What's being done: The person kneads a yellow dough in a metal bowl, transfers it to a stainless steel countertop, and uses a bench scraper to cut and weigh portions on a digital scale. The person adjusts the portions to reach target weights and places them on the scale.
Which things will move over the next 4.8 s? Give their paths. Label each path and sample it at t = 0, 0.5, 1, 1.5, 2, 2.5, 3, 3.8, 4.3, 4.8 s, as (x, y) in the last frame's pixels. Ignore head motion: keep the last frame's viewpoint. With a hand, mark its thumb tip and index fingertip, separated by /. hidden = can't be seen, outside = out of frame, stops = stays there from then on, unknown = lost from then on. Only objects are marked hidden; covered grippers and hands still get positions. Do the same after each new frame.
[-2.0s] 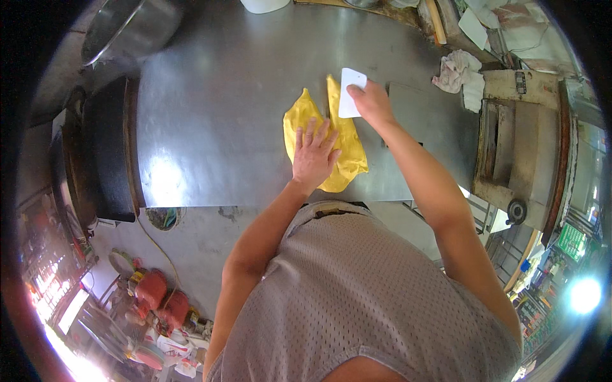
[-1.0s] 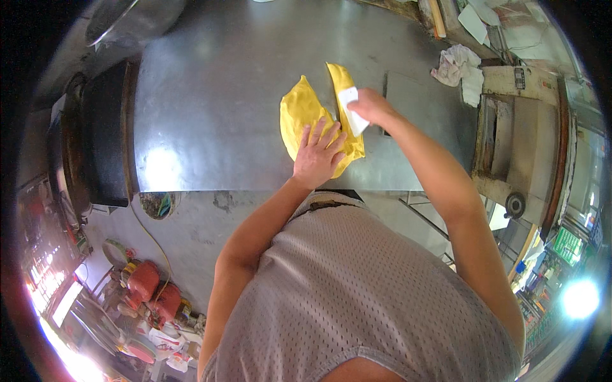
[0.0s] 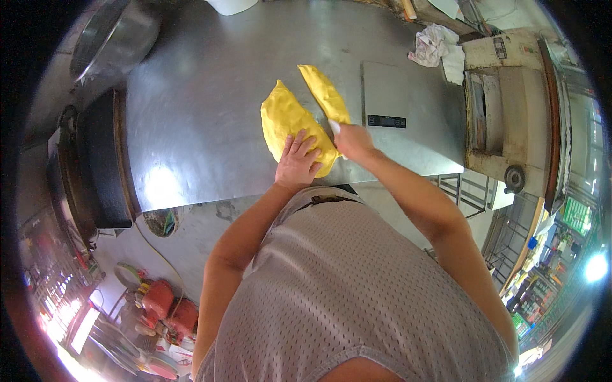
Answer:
white plastic bench scraper: (335, 128) (326, 134) (389, 167) (399, 123) (411, 153) (378, 159) (331, 144) (453, 154) (392, 166) (374, 150)
long strip of yellow dough: (328, 99) (328, 99) (328, 99) (328, 99) (328, 99) (328, 99) (328, 105) (406, 147) stops
left hand: (319, 166)/(320, 152) (319, 166)/(318, 153) (342, 153)/(346, 135) (368, 113)/(355, 94) (367, 140)/(371, 117) (328, 88)/(322, 65) (312, 83)/(308, 75) (357, 159)/(355, 145) (366, 159)/(365, 143) (359, 158)/(355, 146)
right hand: (337, 137)/(341, 134) (331, 145)/(333, 140) (391, 162)/(390, 162) (403, 119)/(398, 120) (416, 147)/(411, 149) (380, 154)/(378, 155) (332, 138)/(332, 134) (456, 150)/(452, 149) (397, 160)/(396, 155) (377, 155)/(378, 149)

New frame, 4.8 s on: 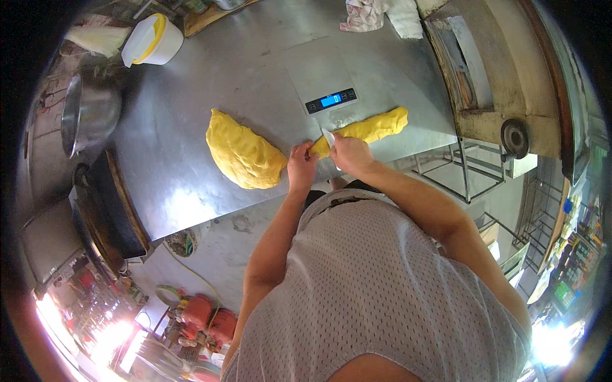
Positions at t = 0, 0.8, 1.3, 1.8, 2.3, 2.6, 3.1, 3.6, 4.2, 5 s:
white plastic bench scraper: (331, 143) (331, 161) (366, 152) (358, 156) (341, 150) (343, 115) (316, 81) (309, 67) (373, 85) (322, 82)
squarish portion of yellow dough: (319, 148) (308, 156) (310, 79) (315, 73) (315, 73) (315, 73) (307, 77) (309, 74) stops
small scrap of yellow dough: hidden hidden hidden hidden hidden hidden hidden (295, 86) (274, 117) (269, 116)
left hand: (317, 156)/(311, 145) (303, 157)/(297, 149) (302, 80)/(298, 72) (300, 127)/(298, 121) (329, 145)/(326, 136) (306, 126)/(301, 116) (305, 81)/(304, 74) (295, 89)/(290, 89) (271, 112)/(266, 110) (303, 89)/(299, 84)
right hand: (334, 148)/(336, 141) (334, 166)/(338, 162) (369, 151)/(373, 149) (362, 155)/(365, 152) (343, 147)/(351, 145) (344, 111)/(350, 108) (314, 77)/(320, 75) (306, 63)/(314, 62) (374, 79)/(376, 80) (323, 79)/(327, 74)

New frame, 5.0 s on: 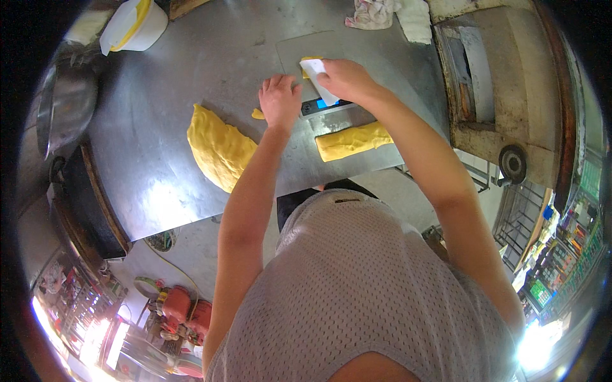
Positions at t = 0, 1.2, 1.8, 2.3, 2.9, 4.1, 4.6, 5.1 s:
white plastic bench scraper: (319, 81) (303, 66) (350, 75) (372, 109) (348, 152) (264, 119) (254, 116) (316, 156)
small scrap of yellow dough: (257, 114) (257, 114) (257, 114) (262, 117) (259, 118) hidden hidden (271, 115)
left hand: (297, 86)/(293, 80) (293, 80)/(292, 80) (301, 79)/(296, 71) (258, 109)/(256, 108) (255, 117)/(254, 114) (259, 121)/(256, 121) (261, 120)/(252, 119) (291, 69)/(289, 69)
right hand: (322, 78)/(326, 72) (302, 64)/(309, 61) (350, 69)/(352, 67) (373, 105)/(376, 102) (349, 149)/(357, 146) (268, 128)/(273, 129) (259, 127)/(262, 124) (316, 154)/(321, 159)

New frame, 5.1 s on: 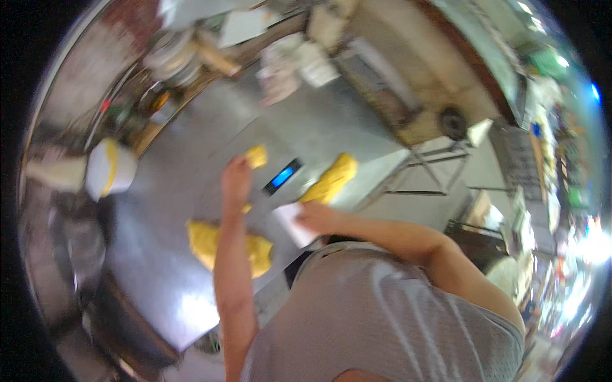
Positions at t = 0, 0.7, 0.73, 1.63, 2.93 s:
white plastic bench scraper: (295, 223) (332, 202) (331, 203) (300, 203) (337, 199)
squarish portion of yellow dough: (256, 157) (256, 157) (256, 157) (256, 157) (270, 146)
left hand: (242, 166)/(242, 166) (252, 165)/(241, 165) (251, 173)/(242, 173) (274, 218)/(290, 212) (265, 134)/(259, 134)
right hand: (293, 222)/(301, 224) (332, 201)/(339, 198) (331, 201)/(338, 197) (305, 213)/(308, 206) (336, 198)/(336, 194)

